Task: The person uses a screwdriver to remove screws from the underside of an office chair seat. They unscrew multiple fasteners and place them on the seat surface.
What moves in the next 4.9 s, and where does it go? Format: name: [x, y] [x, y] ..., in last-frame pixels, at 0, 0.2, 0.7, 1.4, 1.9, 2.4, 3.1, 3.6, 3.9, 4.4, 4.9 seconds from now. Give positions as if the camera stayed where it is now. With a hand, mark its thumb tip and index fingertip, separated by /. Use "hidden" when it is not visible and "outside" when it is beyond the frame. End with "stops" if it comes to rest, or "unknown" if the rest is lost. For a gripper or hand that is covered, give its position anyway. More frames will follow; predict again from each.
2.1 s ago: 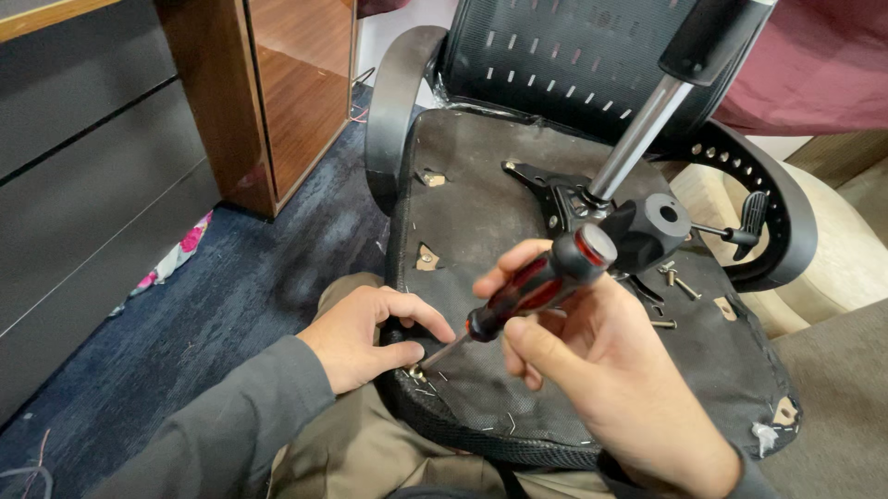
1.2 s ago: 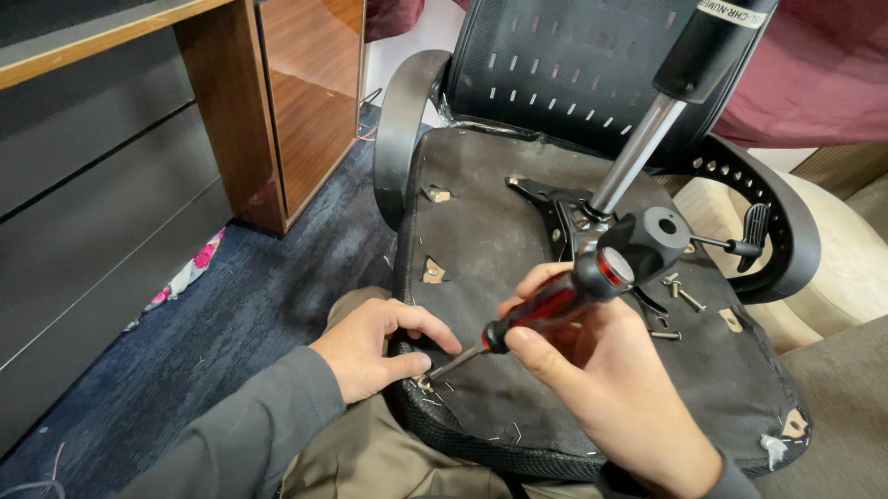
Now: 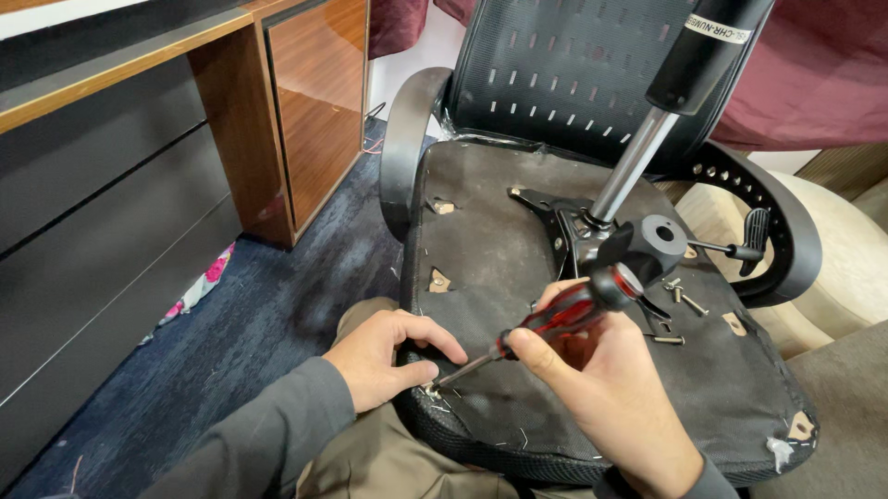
red and black screwdriver: [547, 320] [545, 317] [544, 320] [544, 327] [546, 326] [546, 328] [546, 333] [534, 324] [544, 333] [554, 346] [538, 315]
right hand: [518, 341]/[530, 318] [528, 349]/[535, 289] [517, 348]/[525, 310] [521, 359]/[528, 317] [505, 324]/[529, 303] [524, 351]/[531, 274] [519, 358]/[543, 289] [517, 352]/[529, 303] [531, 360]/[543, 290] [520, 362]/[536, 321] [517, 348]/[531, 313]

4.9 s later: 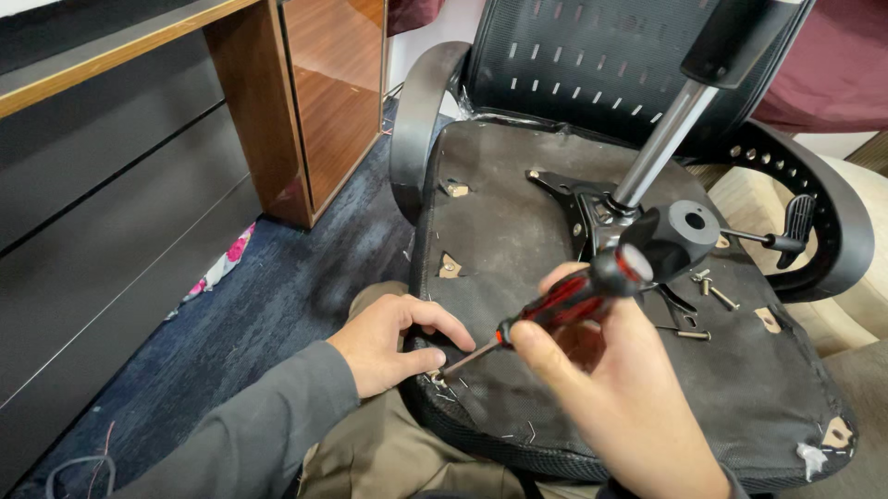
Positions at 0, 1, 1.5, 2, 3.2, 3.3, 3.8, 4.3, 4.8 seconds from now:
red and black screwdriver: [552, 308] [541, 318] [523, 334] [556, 346] [554, 327] [559, 327] [553, 332] [551, 312] [554, 323]
right hand: [528, 342]/[544, 306] [512, 352]/[519, 313] [523, 373]/[517, 318] [517, 358]/[547, 314] [529, 352]/[542, 307] [535, 333]/[559, 295] [518, 355]/[530, 300] [534, 338]/[541, 291] [519, 335]/[542, 297]

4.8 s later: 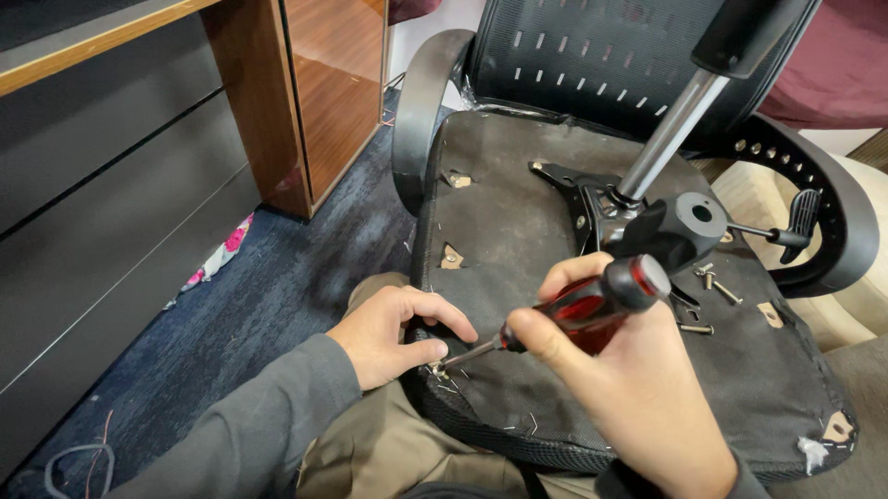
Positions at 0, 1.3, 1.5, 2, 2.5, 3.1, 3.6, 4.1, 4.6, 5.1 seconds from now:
red and black screwdriver: [561, 315] [534, 303] [563, 321] [563, 305] [553, 295] [554, 301] [549, 284] stops
right hand: [526, 327]/[548, 289] [525, 353]/[520, 310] [516, 325]/[546, 297] [526, 316]/[553, 301] [519, 316]/[523, 300] [511, 315]/[530, 281] [528, 309]/[543, 258] [531, 319]/[538, 250] [536, 315]/[537, 249] [521, 306]/[532, 260]

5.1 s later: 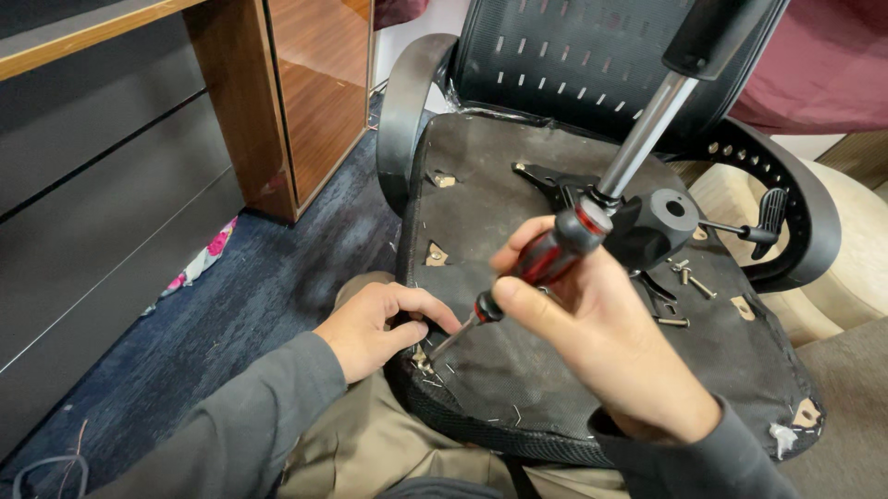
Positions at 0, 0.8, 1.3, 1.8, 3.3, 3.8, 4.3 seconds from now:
red and black screwdriver: [527, 272] [528, 262] [540, 288] [533, 276] [518, 318] [490, 368] [493, 363]
left hand: [425, 334]/[455, 331] [426, 334]/[455, 327] [427, 334]/[455, 328] [425, 334]/[455, 329] [439, 360]/[413, 355] stops
right hand: [505, 294]/[516, 251] [525, 282]/[533, 224] [503, 299]/[512, 275] [511, 292]/[516, 261] [523, 347]/[489, 314] [458, 396]/[446, 341] [461, 382]/[456, 340]

